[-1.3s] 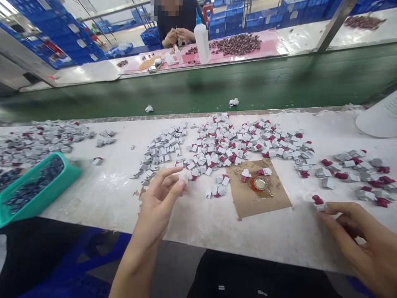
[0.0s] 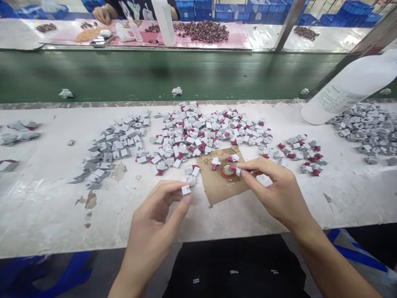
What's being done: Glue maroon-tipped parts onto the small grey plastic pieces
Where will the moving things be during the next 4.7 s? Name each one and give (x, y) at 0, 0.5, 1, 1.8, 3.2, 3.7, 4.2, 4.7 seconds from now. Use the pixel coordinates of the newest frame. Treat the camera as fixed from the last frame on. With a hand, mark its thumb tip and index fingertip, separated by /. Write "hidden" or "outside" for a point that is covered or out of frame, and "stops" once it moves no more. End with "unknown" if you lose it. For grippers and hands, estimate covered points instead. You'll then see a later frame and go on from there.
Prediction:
small grey plastic piece: (186, 190) (230, 172) (224, 182) (224, 109) (149, 104) stops
maroon-tipped grey part: (236, 170) (246, 173) (232, 185) (227, 109) (153, 104) stops
small grey plastic piece: hidden hidden hidden hidden (134, 148) (164, 186) (170, 185) (243, 146)
maroon-tipped grey part: (305, 92) (305, 92) (305, 92) (272, 88) (273, 171) (237, 162) (240, 157) (262, 145)
left hand: (189, 193)/(190, 188) (242, 173)/(245, 169) (244, 180)/(249, 177) (243, 85)/(236, 84) (136, 145)/(132, 149) (167, 185)/(165, 183) (172, 190)/(171, 181) (248, 158)/(249, 153)
right hand: (243, 171)/(235, 169) (255, 171)/(250, 165) (251, 180)/(244, 172) (260, 81)/(263, 77) (274, 181)/(271, 171) (244, 172)/(235, 167) (246, 168)/(239, 162) (259, 155)/(255, 148)

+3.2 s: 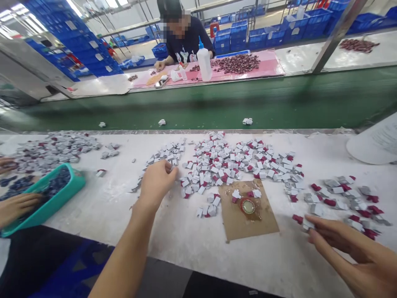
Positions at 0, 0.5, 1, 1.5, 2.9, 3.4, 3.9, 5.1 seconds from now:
small grey plastic piece: (173, 170) (191, 211) (195, 214) (262, 201) (261, 121) (258, 122) (222, 140) (222, 140)
maroon-tipped grey part: (303, 222) (258, 209) (261, 207) (283, 208) (265, 118) (261, 120) (226, 139) (226, 139)
maroon-tipped grey part: hidden hidden hidden hidden hidden (297, 123) (266, 219) (302, 235)
left hand: (175, 169)/(172, 172) (194, 212)/(193, 208) (198, 219)/(197, 210) (271, 208)/(272, 202) (267, 116)/(260, 116) (265, 122)/(262, 117) (277, 217)/(259, 217) (149, 202)/(145, 201)
right hand: (306, 233)/(302, 217) (267, 216)/(257, 208) (269, 214)/(261, 206) (283, 207)/(279, 198) (311, 128)/(311, 118) (293, 125)/(293, 121) (272, 244)/(261, 228) (310, 245)/(303, 235)

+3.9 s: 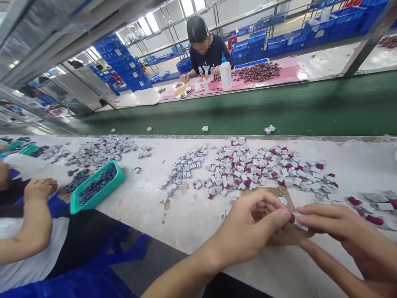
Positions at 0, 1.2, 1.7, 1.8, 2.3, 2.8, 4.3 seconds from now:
small grey plastic piece: hidden (174, 194) (215, 205) (215, 207) (214, 208) (269, 206) (215, 172)
maroon-tipped grey part: (297, 221) (337, 247) (299, 223) (295, 220) (284, 214) (299, 209) (220, 171)
left hand: (311, 217)/(289, 218) (179, 196)/(175, 195) (217, 211)/(216, 202) (217, 212)/(216, 206) (218, 210)/(216, 205) (274, 210)/(271, 207) (221, 171)/(222, 170)
right hand: (303, 246)/(291, 229) (347, 259)/(338, 247) (308, 230)/(300, 221) (304, 226)/(295, 217) (295, 220)/(283, 213) (303, 213)/(297, 206) (312, 200)/(308, 198)

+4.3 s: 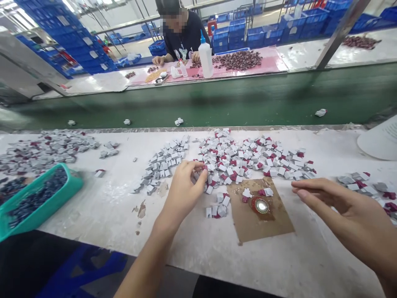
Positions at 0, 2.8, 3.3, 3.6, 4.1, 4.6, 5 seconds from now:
small grey plastic piece: hidden hidden (186, 236) (220, 225) (270, 213) (274, 223) (263, 256)
maroon-tipped grey part: (321, 113) (317, 228) (287, 228) (287, 228) (311, 244) (295, 255) (276, 281)
right hand: (300, 192)/(294, 190) (312, 226)/(304, 220) (281, 212)/(267, 209) (279, 212)/(269, 207) (298, 220)/(292, 211) (288, 231)/(282, 222) (292, 272)/(282, 259)

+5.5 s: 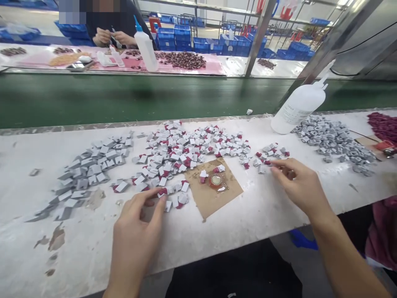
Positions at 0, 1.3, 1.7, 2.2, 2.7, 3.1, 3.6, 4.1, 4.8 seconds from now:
small grey plastic piece: hidden (157, 237) (186, 227) (195, 222) (195, 217) (191, 220) (202, 213) (210, 192) (216, 200)
maroon-tipped grey part: hidden (296, 179) (262, 205) (253, 200) (251, 198) (223, 179) (222, 180) (226, 186) (224, 201)
left hand: (162, 196)/(160, 192) (161, 242)/(156, 233) (186, 231)/(191, 223) (194, 228)/(198, 217) (195, 221)/(198, 212) (191, 224)/(194, 216) (202, 217)/(207, 208) (216, 195)/(215, 189) (223, 202)/(224, 197)
right hand: (271, 166)/(267, 163) (285, 179)/(288, 180) (256, 207)/(255, 202) (256, 205)/(253, 202) (252, 198)/(249, 195) (225, 179)/(222, 175) (225, 180)/(221, 177) (229, 185)/(227, 180) (223, 202)/(222, 195)

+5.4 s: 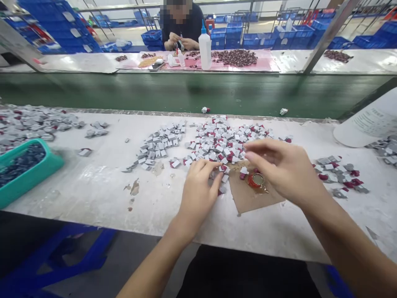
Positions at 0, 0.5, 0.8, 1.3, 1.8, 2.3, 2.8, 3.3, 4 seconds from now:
small grey plastic piece: hidden hidden hidden hidden (196, 185) (197, 197) (204, 195) (229, 192) (249, 187)
maroon-tipped grey part: (205, 109) (196, 107) (192, 107) (228, 156) (250, 213) (260, 214) (258, 184) (264, 178) (261, 181)
left hand: (218, 172)/(223, 168) (193, 167)/(196, 161) (153, 167)/(159, 154) (170, 140)/(174, 138) (195, 187)/(195, 185) (200, 202)/(199, 194) (202, 199)/(203, 195) (228, 197)/(232, 192) (255, 189)/(259, 187)
right hand: (244, 154)/(240, 151) (185, 111)/(188, 105) (189, 110)/(188, 106) (239, 168)/(240, 168) (252, 227)/(250, 222) (268, 230)/(258, 222) (269, 199)/(259, 188) (273, 183)/(263, 177) (261, 189)/(253, 182)

